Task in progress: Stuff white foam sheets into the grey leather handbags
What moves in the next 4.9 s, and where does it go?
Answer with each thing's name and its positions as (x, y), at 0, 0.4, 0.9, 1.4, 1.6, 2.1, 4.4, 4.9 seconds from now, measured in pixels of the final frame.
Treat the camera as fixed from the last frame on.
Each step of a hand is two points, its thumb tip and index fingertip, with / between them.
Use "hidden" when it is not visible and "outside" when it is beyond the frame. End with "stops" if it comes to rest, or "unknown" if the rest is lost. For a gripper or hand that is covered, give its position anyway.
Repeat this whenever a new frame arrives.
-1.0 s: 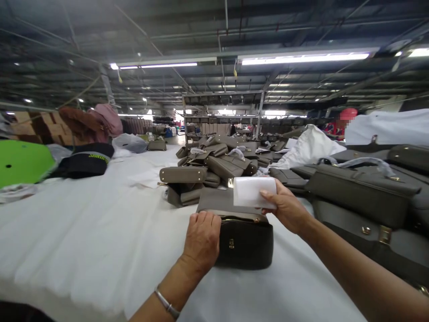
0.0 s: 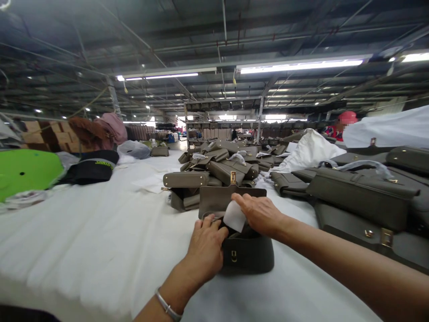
white foam sheet: (235, 216) (233, 226) hidden hidden hidden hidden hidden hidden
left hand: (218, 247)/(226, 238) (219, 248)/(225, 241) (220, 246)/(224, 237) (216, 230)/(212, 217) (214, 234)/(211, 218) (214, 240)/(206, 218) stops
right hand: (249, 210)/(234, 201) (245, 228)/(231, 224) (229, 230)/(223, 227) (228, 234)/(229, 234) (230, 237)/(228, 235) (229, 230)/(225, 222) (219, 233)/(218, 239) (244, 238)/(242, 235)

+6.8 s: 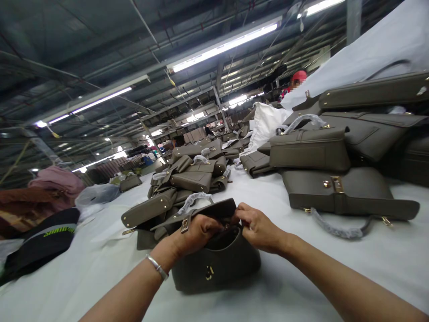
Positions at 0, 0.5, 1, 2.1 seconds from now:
left hand: (217, 230)/(222, 238) (223, 232)/(229, 237) (223, 223)/(220, 225) (212, 222)/(216, 225)
right hand: (247, 227)/(233, 227) (239, 227)/(236, 229) (239, 226)/(232, 229) (234, 230)/(232, 229)

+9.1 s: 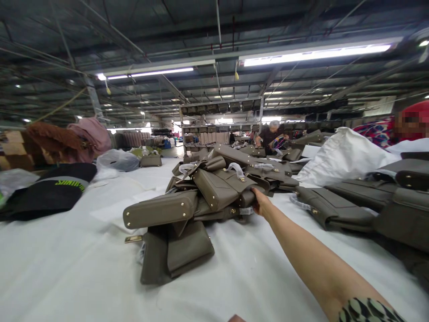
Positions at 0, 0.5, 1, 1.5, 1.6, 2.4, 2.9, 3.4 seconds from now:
grey leather handbag: hidden (261, 174) outside hidden hidden hidden hidden hidden

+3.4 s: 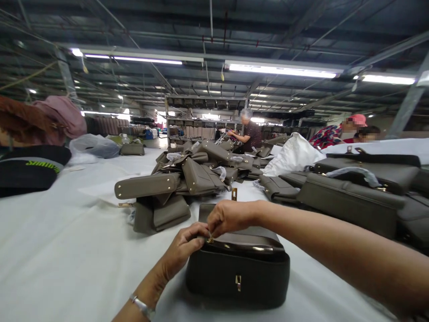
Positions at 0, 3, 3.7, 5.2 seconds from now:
grey leather handbag: (238, 267) (232, 240) (290, 290) (290, 290)
white foam sheet: hidden (168, 172) (293, 253) (331, 309)
left hand: (204, 240)/(207, 241) (146, 168)/(143, 168) (285, 227)/(277, 231) outside/(325, 288)
right hand: (216, 238)/(215, 240) (256, 262)/(252, 240) (310, 255)/(295, 251) (326, 279)/(317, 274)

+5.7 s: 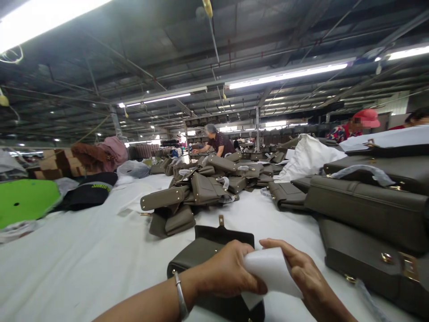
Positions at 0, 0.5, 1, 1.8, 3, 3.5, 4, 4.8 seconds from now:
grey leather handbag: (208, 264) (208, 264) (218, 273) (219, 296) (202, 319) (212, 321) outside outside
white foam sheet: (270, 273) (258, 266) (258, 254) (231, 260) (223, 256) (229, 245) (222, 262) (212, 269)
left hand: (267, 298)/(263, 277) (257, 282)/(249, 264) (222, 249)/(214, 249) (209, 261)/(204, 269) outside/(186, 319) outside outside outside
right hand: (292, 268)/(264, 247) (263, 265)/(264, 257) (265, 246)/(263, 245) (244, 241)/(240, 237) (229, 244)/(232, 245) (240, 233)/(237, 235) (233, 243)/(232, 248) (216, 258)/(224, 255)

